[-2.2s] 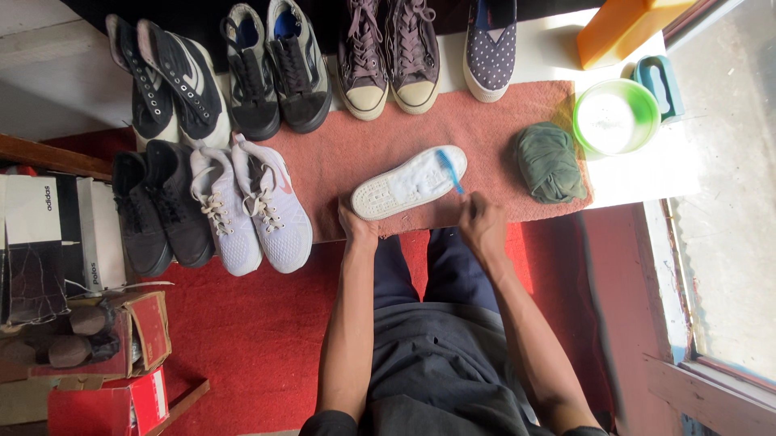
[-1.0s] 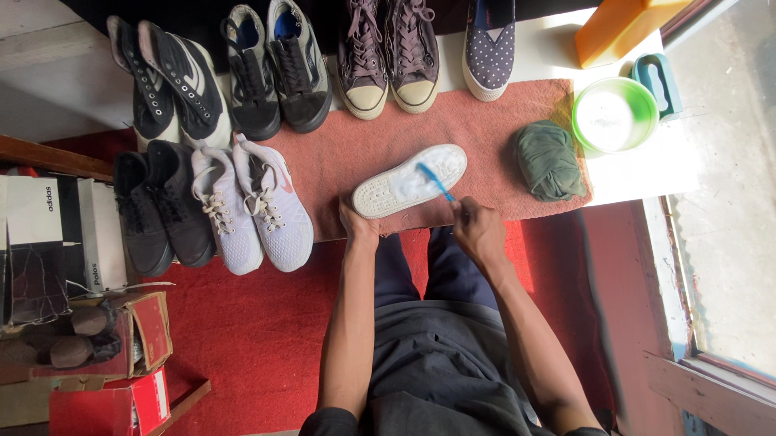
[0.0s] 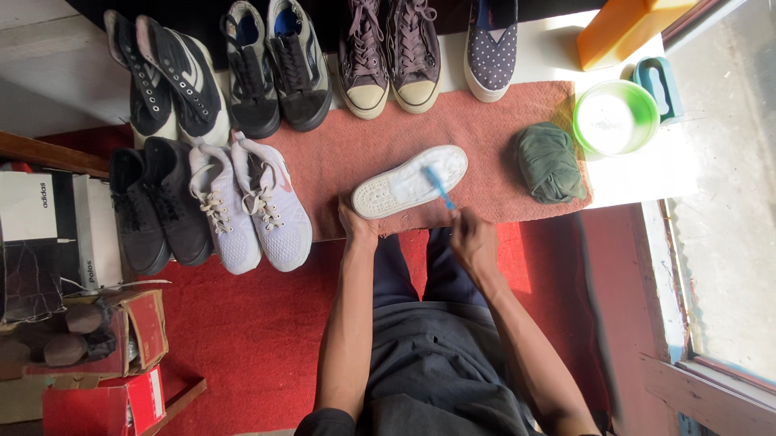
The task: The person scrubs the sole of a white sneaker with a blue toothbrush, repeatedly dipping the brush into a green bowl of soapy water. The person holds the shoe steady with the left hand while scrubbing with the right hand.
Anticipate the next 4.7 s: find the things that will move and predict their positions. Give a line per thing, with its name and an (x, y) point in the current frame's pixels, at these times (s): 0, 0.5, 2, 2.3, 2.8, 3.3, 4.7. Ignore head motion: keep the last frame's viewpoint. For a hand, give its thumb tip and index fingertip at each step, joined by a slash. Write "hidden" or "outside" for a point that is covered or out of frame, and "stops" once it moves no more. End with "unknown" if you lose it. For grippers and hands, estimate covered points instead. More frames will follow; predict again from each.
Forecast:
blue toothbrush: (440, 189) (449, 190) (441, 189) (438, 195) (458, 184) (435, 198) (435, 200)
right hand: (456, 214)/(455, 223) (465, 211)/(466, 220) (459, 213)/(459, 222) (456, 215)/(458, 225) (472, 207)/(471, 216) (451, 220)/(454, 229) (450, 224)/(451, 231)

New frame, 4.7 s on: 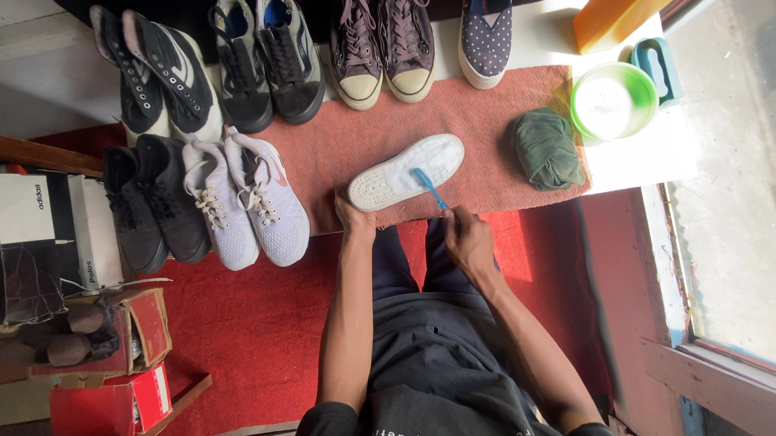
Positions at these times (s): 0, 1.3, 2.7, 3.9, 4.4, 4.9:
blue toothbrush: (432, 190) (438, 182) (465, 162) (436, 183) (643, 101) (618, 114)
left hand: (350, 181)/(356, 171) (347, 179)/(353, 170) (351, 180)/(355, 171) (364, 158)/(369, 160) (354, 170)/(369, 169) (357, 171)/(370, 168)
right hand: (447, 214)/(448, 222) (455, 205)/(456, 214) (479, 183)/(477, 196) (451, 208)/(444, 219) (654, 117)/(661, 128) (630, 125)/(637, 136)

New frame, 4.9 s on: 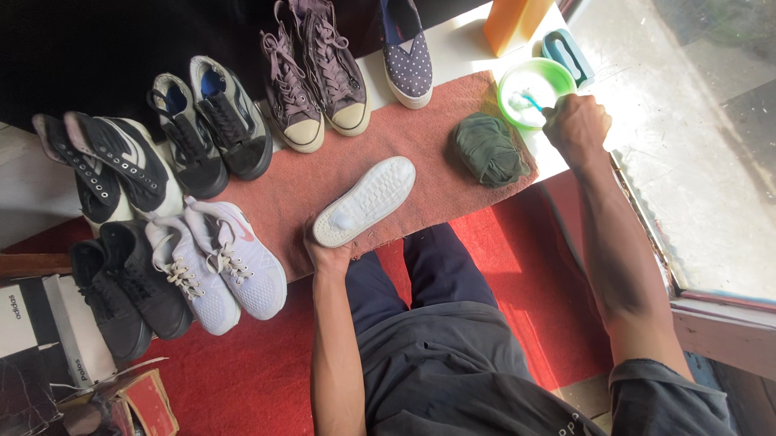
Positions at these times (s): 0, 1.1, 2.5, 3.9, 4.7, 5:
blue toothbrush: (536, 104) (393, 200) (360, 222) (363, 218) stops
right hand: (548, 112)/(558, 120) (411, 216)/(406, 223) (383, 237)/(388, 238) (386, 235)/(386, 234) stops

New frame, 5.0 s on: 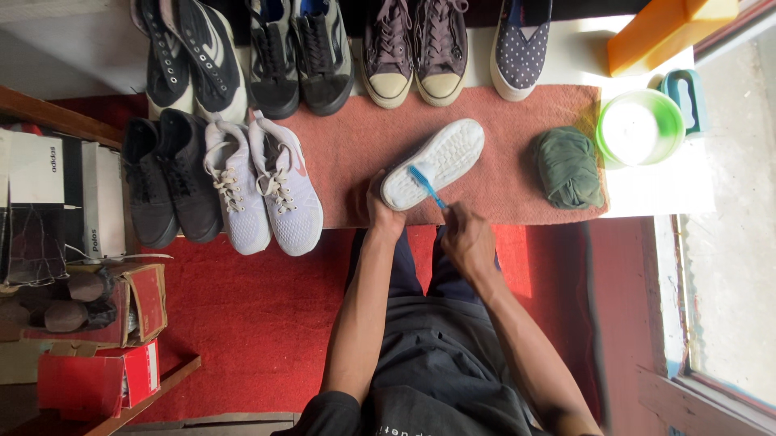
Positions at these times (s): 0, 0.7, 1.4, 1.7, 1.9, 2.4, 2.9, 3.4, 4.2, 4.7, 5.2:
blue toothbrush: (429, 189) (420, 200) (442, 184) (436, 187) (434, 191) (425, 199) (416, 207) (439, 192) (431, 198) (421, 199) (438, 186)
right hand: (448, 212)/(448, 219) (441, 221)/(442, 226) (460, 208)/(457, 213) (455, 208)/(453, 215) (453, 212)/(451, 215) (444, 220)/(445, 225) (438, 229)/(438, 231) (457, 216)/(454, 218) (451, 221)/(449, 221) (444, 223)/(441, 223) (455, 210)/(454, 212)

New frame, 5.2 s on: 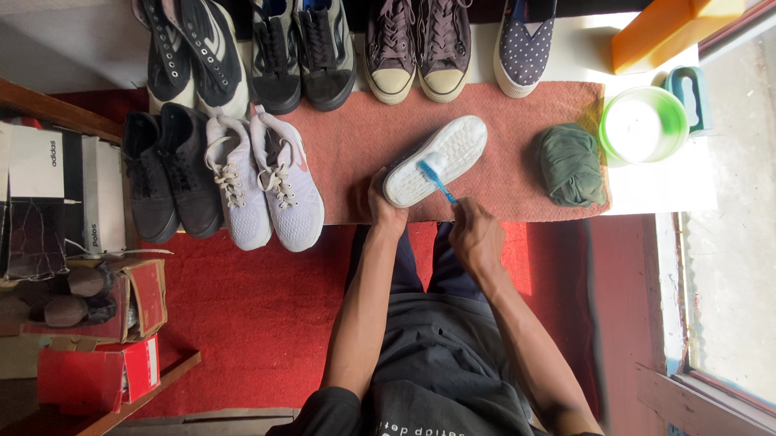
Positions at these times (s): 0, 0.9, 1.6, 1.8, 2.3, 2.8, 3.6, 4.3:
blue toothbrush: (439, 184) (432, 192) (414, 203) (433, 189) (430, 196) (420, 201) (432, 191) (417, 206)
right hand: (456, 208)/(454, 210) (451, 214)/(450, 216) (434, 225)/(436, 229) (449, 214)/(450, 216) (449, 218)/(450, 219) (439, 223)/(442, 227) (449, 211)/(449, 214) (435, 228)/(439, 230)

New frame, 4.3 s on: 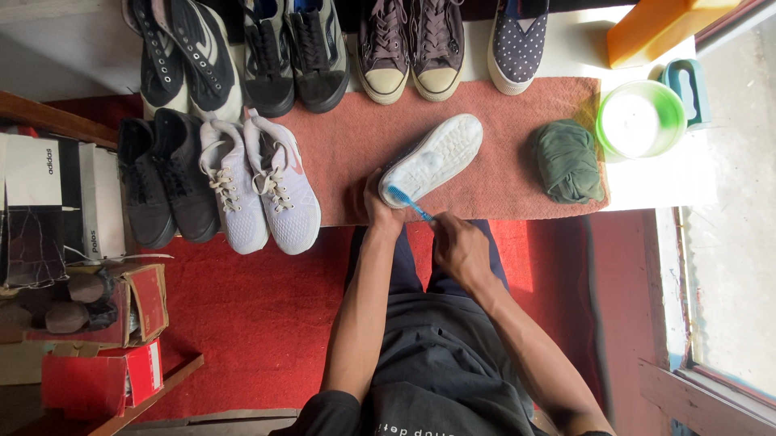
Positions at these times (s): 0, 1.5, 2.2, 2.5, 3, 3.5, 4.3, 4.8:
blue toothbrush: (413, 205) (422, 201) (427, 192) (434, 188) (438, 198) (423, 198) (435, 196) (419, 199)
right hand: (433, 226)/(436, 229) (445, 227)/(446, 228) (444, 212)/(447, 217) (454, 210)/(453, 215) (454, 222)/(452, 224) (444, 220)/(445, 222) (462, 213)/(457, 215) (444, 220)/(444, 222)

